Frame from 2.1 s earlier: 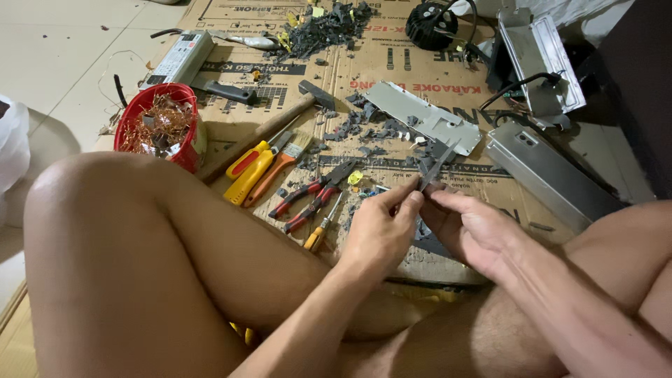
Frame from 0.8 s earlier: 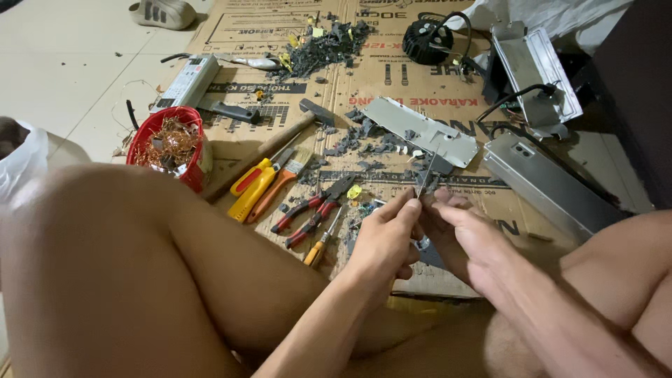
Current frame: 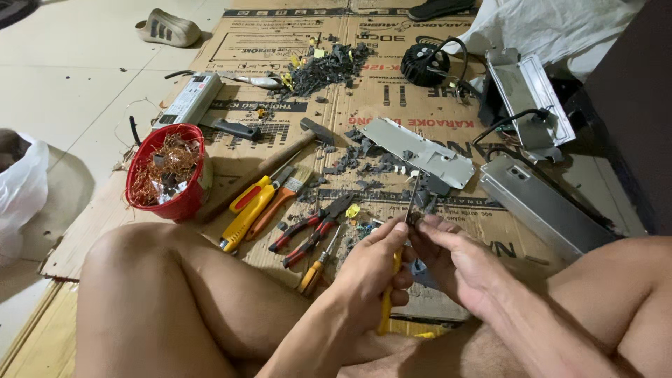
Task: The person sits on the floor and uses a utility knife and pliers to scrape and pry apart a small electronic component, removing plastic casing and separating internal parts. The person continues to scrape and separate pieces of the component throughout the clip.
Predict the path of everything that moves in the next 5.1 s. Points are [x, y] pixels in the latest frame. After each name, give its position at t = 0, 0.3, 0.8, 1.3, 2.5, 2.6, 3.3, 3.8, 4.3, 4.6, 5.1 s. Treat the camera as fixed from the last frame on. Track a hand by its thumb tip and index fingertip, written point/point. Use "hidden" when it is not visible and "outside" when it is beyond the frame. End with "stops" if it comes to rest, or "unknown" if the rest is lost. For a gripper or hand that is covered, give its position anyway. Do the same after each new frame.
yellow-handled knife: [400, 247] [395, 254] [373, 272] [364, 243] [355, 249] [356, 249] [355, 245] [354, 245] [351, 244] [351, 239] [365, 243]
small copper coil component: [415, 218] [412, 222] [408, 238] [399, 240] [384, 247] [385, 247] [390, 237] stops
left hand: [402, 225]/[412, 211] [399, 229]/[408, 214] [384, 236]/[389, 243] [393, 246]/[389, 243] [374, 247]/[377, 253] [375, 247]/[376, 253] [387, 248]/[383, 242] [382, 248]/[380, 240] [379, 240]/[376, 239] [381, 239]/[378, 235] [398, 245]/[391, 240]
right hand: [424, 228]/[423, 217] [420, 230]/[420, 220] [407, 246]/[431, 221] [393, 249]/[399, 237] [393, 248]/[391, 248] [394, 245]/[391, 248] [384, 242]/[385, 240] [390, 249]/[391, 231] [393, 251]/[390, 224] [393, 238]/[389, 231] [371, 240]/[380, 261]

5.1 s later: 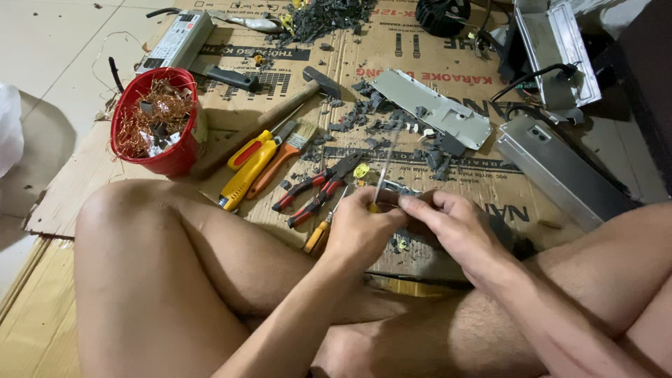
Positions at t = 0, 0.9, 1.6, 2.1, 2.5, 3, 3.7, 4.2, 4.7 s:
yellow-handled knife: [375, 204] [382, 203] [379, 203] [368, 197] [366, 202] [366, 201] [356, 177] [354, 188] [350, 198]
small copper coil component: [400, 201] hidden hidden [398, 203] [399, 204] [404, 206] [402, 196] [380, 198] hidden
left hand: [411, 206]/[402, 201] [414, 216]/[409, 217] [409, 215]/[405, 216] [392, 207]/[395, 197] [394, 211]/[393, 205] [399, 212]/[396, 208] [398, 199]/[397, 197] [374, 206]/[375, 206] [207, 105]/[197, 96]
right hand: [385, 199]/[393, 222] [410, 206]/[412, 227] [401, 206]/[406, 227] [418, 196]/[409, 201] [433, 196]/[428, 193] [412, 200]/[407, 199] [407, 203]/[398, 201] [415, 196]/[408, 195] [410, 210]/[401, 210]

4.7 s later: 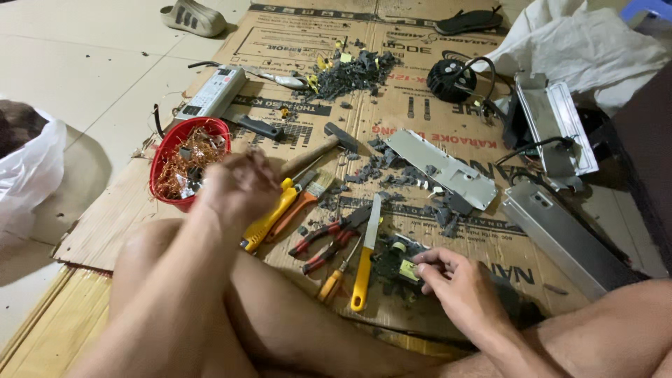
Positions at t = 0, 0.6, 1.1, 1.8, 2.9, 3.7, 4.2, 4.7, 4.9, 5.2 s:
yellow-handled knife: [366, 252] [366, 252] [371, 239] [327, 211] [327, 222] stops
circuit board in gray potting: [428, 274] [435, 271] [443, 256] [454, 246] [459, 244] [463, 254] [461, 251] stops
orange-handled paintbrush: [303, 201] [303, 201] [303, 201] [303, 201] [310, 187] [438, 228] [431, 227] [455, 256] [453, 238] [438, 233]
left hand: [245, 159]/[238, 153] [334, 243]/[335, 261] [350, 264]/[349, 251] [327, 239]/[315, 226] [323, 193]/[317, 180] [415, 238]/[439, 242] [416, 240]/[419, 238] [436, 275]/[445, 277] [421, 259]/[429, 257] [423, 269]/[427, 263]
right hand: [422, 268]/[413, 266] [428, 292]/[452, 240] [446, 287]/[460, 244] [436, 249]/[469, 225] [464, 281]/[472, 221] [488, 262]/[477, 246] [489, 247]/[479, 246] [462, 271]/[463, 237] [460, 281]/[465, 234] [481, 254]/[468, 237]

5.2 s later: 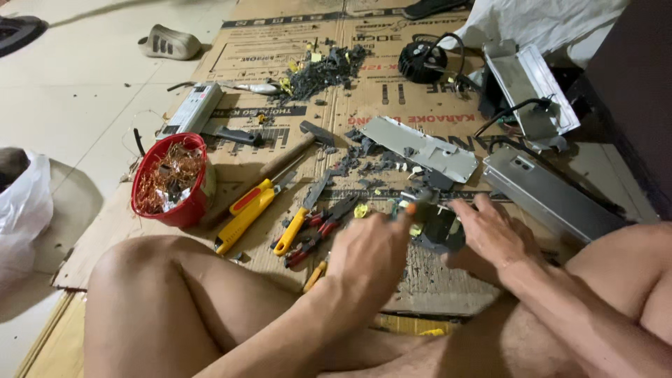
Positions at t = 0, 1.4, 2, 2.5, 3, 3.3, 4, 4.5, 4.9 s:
circuit board in gray potting: [445, 226] [443, 227] [444, 226] [438, 223] [436, 224] [438, 220] [457, 194] [456, 195] [450, 199]
orange-handled paintbrush: [411, 209] [396, 215] [411, 229] [348, 199] [349, 209] [358, 208] [368, 262] [346, 192] [332, 193]
left hand: [393, 245]/[401, 239] [399, 216]/[389, 222] [392, 231]/[401, 232] [355, 218]/[357, 211] [346, 224]/[358, 224] [339, 233]/[362, 213] [351, 259]/[354, 255] [332, 212]/[343, 212] [317, 211]/[328, 207]
right hand: [469, 228]/[454, 213] [471, 235]/[449, 210] [465, 242]/[449, 209] [437, 251]/[446, 206] [440, 253]/[446, 205] [437, 245]/[450, 200] [442, 225]/[481, 182] [444, 223]/[479, 181] [436, 231]/[473, 185]

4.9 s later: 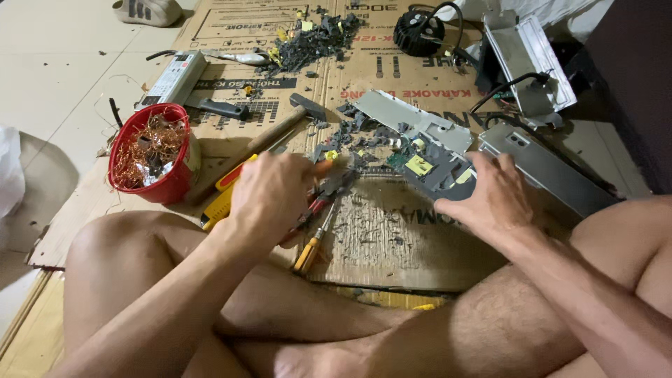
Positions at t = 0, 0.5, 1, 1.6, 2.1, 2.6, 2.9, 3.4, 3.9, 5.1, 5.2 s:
circuit board in gray potting: [445, 174] [445, 177] [443, 177] [433, 191] [425, 217] [418, 217] [420, 222] stops
orange-handled paintbrush: [323, 167] [351, 168] [350, 145] [333, 161] [289, 177] [277, 185] stops
small amber-handled screwdriver: [314, 243] [314, 243] [314, 243] [314, 243] [314, 243] [324, 217] [359, 213] [366, 216] [377, 217] [365, 231] [364, 231]
left hand: [308, 185]/[320, 181] [335, 181]/[344, 181] [351, 159]/[350, 157] [326, 177]/[332, 177] [291, 202]/[285, 188] [331, 226]/[325, 235] [346, 221]/[349, 230] [353, 214]/[351, 223] [357, 206]/[353, 211] [358, 259]/[354, 252] [360, 268]/[357, 254]
right hand: [431, 207]/[469, 161] [433, 205]/[469, 158] [441, 211]/[465, 163] [434, 222]/[449, 174] [436, 245]/[431, 193] [406, 238]/[409, 190] [444, 225]/[403, 197] [451, 222]/[407, 200] [402, 249]/[404, 209] [398, 254]/[401, 198] [401, 255]/[401, 198]

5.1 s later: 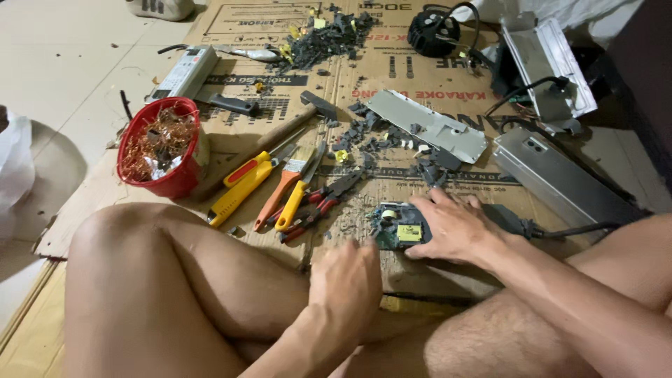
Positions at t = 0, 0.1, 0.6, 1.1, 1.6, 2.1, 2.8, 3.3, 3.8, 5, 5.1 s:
small amber-handled screwdriver: [374, 233] [373, 233] [377, 231] [374, 230] [364, 219] hidden hidden [380, 237] [390, 242] [392, 232] [394, 231]
left hand: [366, 261]/[362, 254] [367, 271]/[365, 256] [359, 261]/[371, 233] [383, 244]/[384, 239] [365, 227]/[370, 218] [352, 233]/[359, 226] [360, 278]/[364, 257] [370, 275]/[376, 254] [377, 259]/[387, 269] [406, 248]/[411, 243] [410, 247]/[404, 236]
right hand: [406, 257]/[411, 200] [409, 259]/[410, 200] [409, 258]/[409, 199] [415, 251]/[415, 199] [420, 249]/[415, 200] [409, 256]/[416, 201] [411, 257]/[414, 201] [411, 257]/[413, 201] [416, 250]/[414, 198] stops

